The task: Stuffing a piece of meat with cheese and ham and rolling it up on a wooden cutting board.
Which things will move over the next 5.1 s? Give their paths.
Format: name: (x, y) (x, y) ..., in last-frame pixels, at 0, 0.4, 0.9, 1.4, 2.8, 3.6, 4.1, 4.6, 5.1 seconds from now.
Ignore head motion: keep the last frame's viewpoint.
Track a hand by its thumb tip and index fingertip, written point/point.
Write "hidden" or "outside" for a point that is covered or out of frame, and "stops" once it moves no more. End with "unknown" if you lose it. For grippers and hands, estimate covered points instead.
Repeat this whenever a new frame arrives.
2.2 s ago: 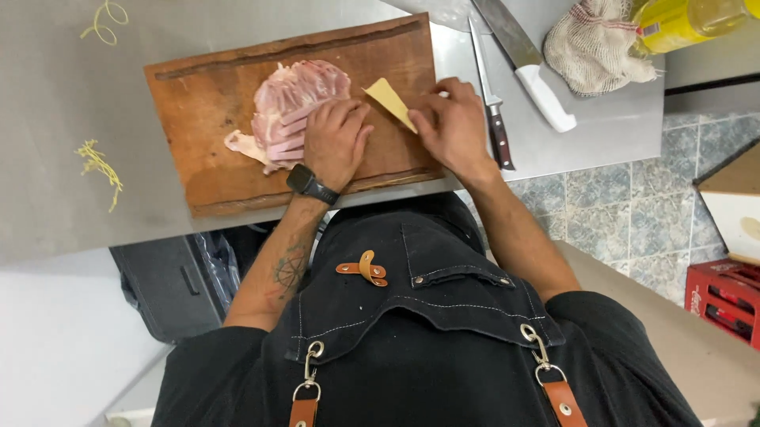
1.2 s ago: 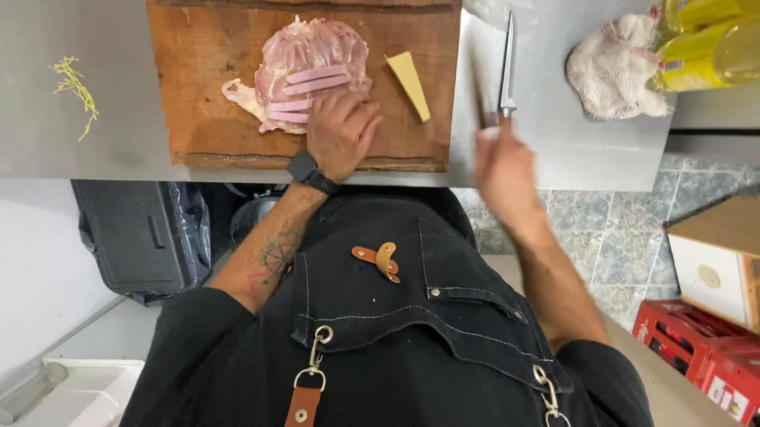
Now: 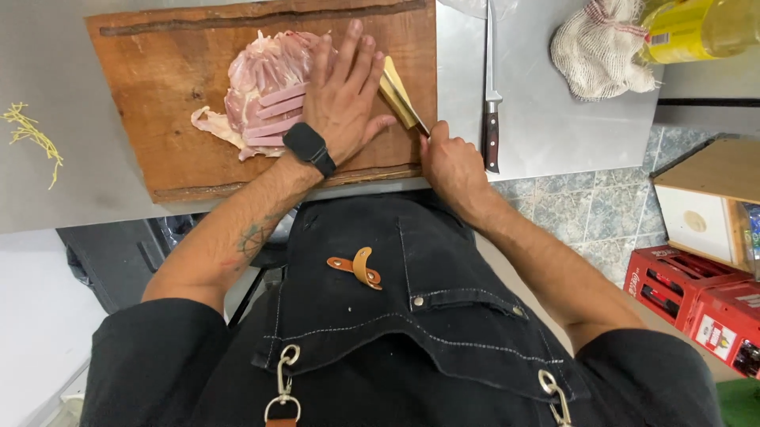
white-handled chef's knife: (423, 126) (418, 127) (409, 142) (422, 183) (428, 137) (413, 132) (418, 133) (418, 132) (428, 121)
yellow cheese piece: (398, 93) (398, 93) (395, 106) (412, 103) (394, 98) (399, 97) (399, 96) (399, 96) (408, 75)
left hand: (397, 125)/(380, 51) (405, 141)/(387, 89) (369, 101)/(392, 83) (396, 97)/(395, 94) (372, 102)/(389, 94) (384, 97)/(389, 93) (351, 90)/(377, 46) (393, 136)/(392, 84) (377, 107)/(376, 94)
right hand: (422, 142)/(439, 145) (423, 140)/(438, 142) (424, 157)/(424, 127) (448, 208)/(439, 185) (433, 161)/(439, 154) (420, 158)/(434, 158) (418, 152)/(436, 151) (417, 145)/(435, 147) (429, 154)/(445, 128)

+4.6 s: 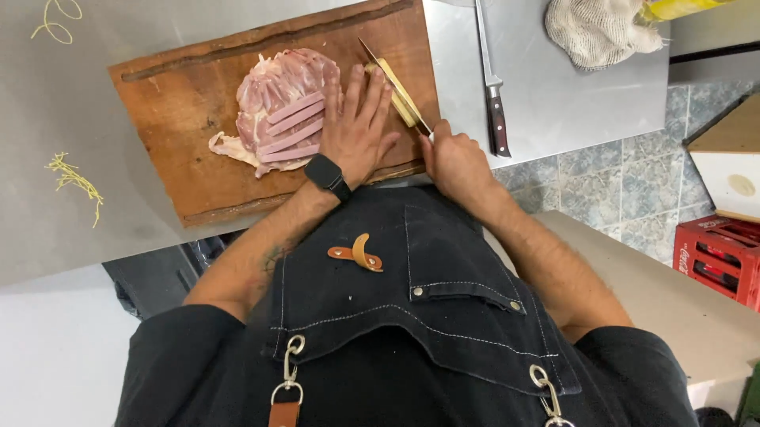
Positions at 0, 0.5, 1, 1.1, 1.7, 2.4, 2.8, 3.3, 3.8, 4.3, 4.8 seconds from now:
white-handled chef's knife: (423, 126) (429, 112) (453, 128) (525, 93) (539, 74) stops
yellow cheese piece: (399, 94) (403, 70) (364, 39) (351, 51) (380, 78) (184, 169) (205, 174) (278, 142) (235, 124) (255, 134) (232, 145)
yellow cheese strip: hidden hidden (404, 100) (404, 100) (345, 131) (288, 161) (280, 158) (296, 154) stops
pink ham strip: (294, 107) (294, 107) (294, 107) (294, 107) (294, 107) (294, 107) (294, 107) (294, 107) (294, 107) (293, 127) (295, 127)
left hand: (398, 133)/(389, 82) (375, 103)/(373, 91) (380, 66)/(367, 64) (363, 65)/(362, 48) (379, 93)/(378, 76) (200, 182)/(189, 171) (217, 187)/(203, 173) (279, 151)/(270, 143) (226, 135)/(229, 128) (264, 139)/(248, 142) (258, 153)/(245, 138)
right hand: (422, 138)/(441, 138) (434, 143)/(446, 116) (479, 155)/(485, 129) (524, 121)/(535, 97) (477, 95)/(491, 55) (288, 163)/(288, 154) (285, 164)/(287, 160) (295, 144)/(278, 116) (298, 138)/(288, 135) (301, 126)/(299, 122) (299, 141)/(290, 127)

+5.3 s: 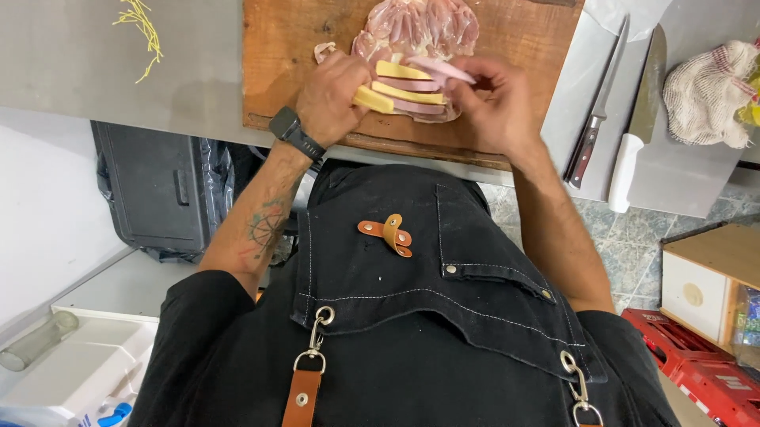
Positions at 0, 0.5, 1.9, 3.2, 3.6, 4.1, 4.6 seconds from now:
yellow cheese piece: (370, 100) (362, 68) (360, 73) (344, 122) (365, 124) (378, 130) (365, 124)
pink ham strip: (442, 68) (467, 60) (507, 60) (524, 82) stops
pink ham strip: (439, 75) (485, 82) (500, 72) (503, 91) (503, 91) (507, 81) (397, 83)
left hand: (371, 96)/(366, 90) (380, 86)/(364, 71) (396, 89)/(377, 65) (369, 111)/(343, 119) (372, 92)/(360, 108) (397, 102)/(380, 98) (388, 96)/(365, 104)
right hand: (448, 83)/(446, 71) (486, 91)/(488, 67) (510, 81)/(517, 61) (410, 113)/(409, 111) (419, 109)/(425, 102) (489, 99)/(504, 96) (397, 107)/(399, 92)

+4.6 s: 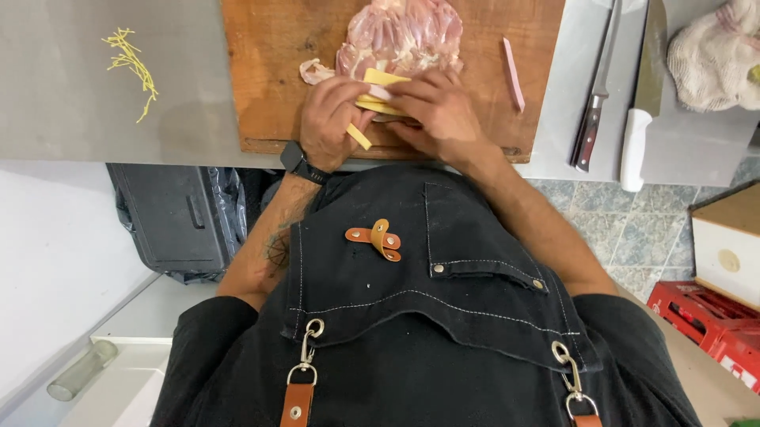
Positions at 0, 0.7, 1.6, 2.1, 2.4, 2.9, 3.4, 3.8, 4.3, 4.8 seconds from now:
yellow cheese piece: (357, 135) (392, 100) (391, 90) stops
pink ham strip: (513, 75) (513, 75) (440, 57) (397, 84) stops
left hand: (376, 105)/(355, 115) (373, 110)/(384, 94) (391, 121)/(374, 46) (386, 115)/(383, 52) (384, 112)/(390, 54) (320, 92)/(309, 71) (341, 105)/(311, 52) (307, 78)/(283, 55) (262, 73)/(248, 66) (384, 120)/(382, 121)
right hand: (386, 115)/(386, 100) (410, 111)/(404, 104) (453, 70)/(443, 51) (434, 90)/(419, 67) (412, 118)/(411, 86) (390, 125)/(393, 88) (400, 139)/(424, 77) (509, 123)/(517, 143) (462, 124)/(467, 102) (427, 115)/(437, 103)

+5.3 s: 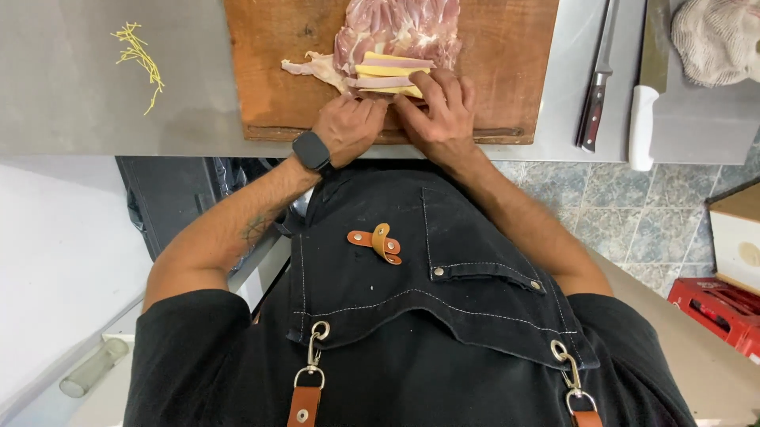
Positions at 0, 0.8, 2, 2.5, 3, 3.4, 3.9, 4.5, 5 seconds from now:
raw boneless chicken piece: (397, 43) (397, 43) (399, 34) (403, 33) (407, 25) (406, 25) (416, 23) (420, 20) (414, 10)
yellow cheese piece: (389, 71) (389, 71) (391, 62) (396, 50) hidden hidden hidden hidden hidden
pink ham strip: (398, 64) (398, 64) (392, 56) (396, 44) hidden hidden hidden hidden hidden
pink ham strip: (382, 82) (382, 82) (391, 72) (395, 57) hidden hidden hidden hidden hidden
left hand: (384, 108)/(377, 109) (379, 106)/(373, 114) (373, 80)/(369, 87) (378, 54)/(377, 60) (374, 21)/(374, 33) (412, 87)/(399, 16) (422, 54)/(391, 16) (424, 22)/(414, 5) outside
right hand: (398, 94)/(400, 94) (398, 82)/(405, 72) (393, 88)/(404, 67) (410, 70)/(406, 63) (412, 55)/(416, 31) (416, 46)/(411, 26) (422, 41)/(450, 19) (435, 16)/(435, 1) outside

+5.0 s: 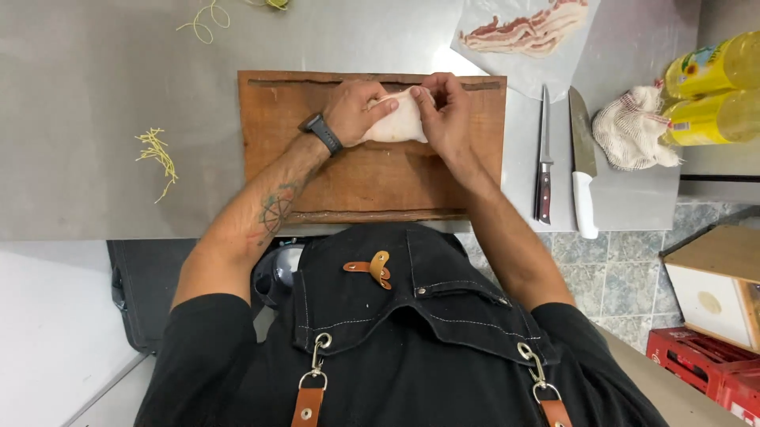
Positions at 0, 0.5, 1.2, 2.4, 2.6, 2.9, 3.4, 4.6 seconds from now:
raw boneless chicken piece: (395, 116) (381, 115) (392, 111) (396, 99) (397, 103) (407, 108) (396, 114) (385, 162)
left hand: (396, 101)/(384, 106) (377, 78)/(379, 81) (399, 148)/(385, 96) (427, 113)/(397, 90) (426, 112)/(396, 90) (412, 126)/(398, 62) (412, 137)/(386, 97) (316, 132)/(317, 111)
right hand: (422, 85)/(426, 87) (378, 139)/(393, 96) (391, 141)/(393, 87) (395, 128)/(412, 95) (389, 140)/(416, 100) (401, 154)/(437, 76) (388, 128)/(400, 92) (376, 202)/(392, 129)

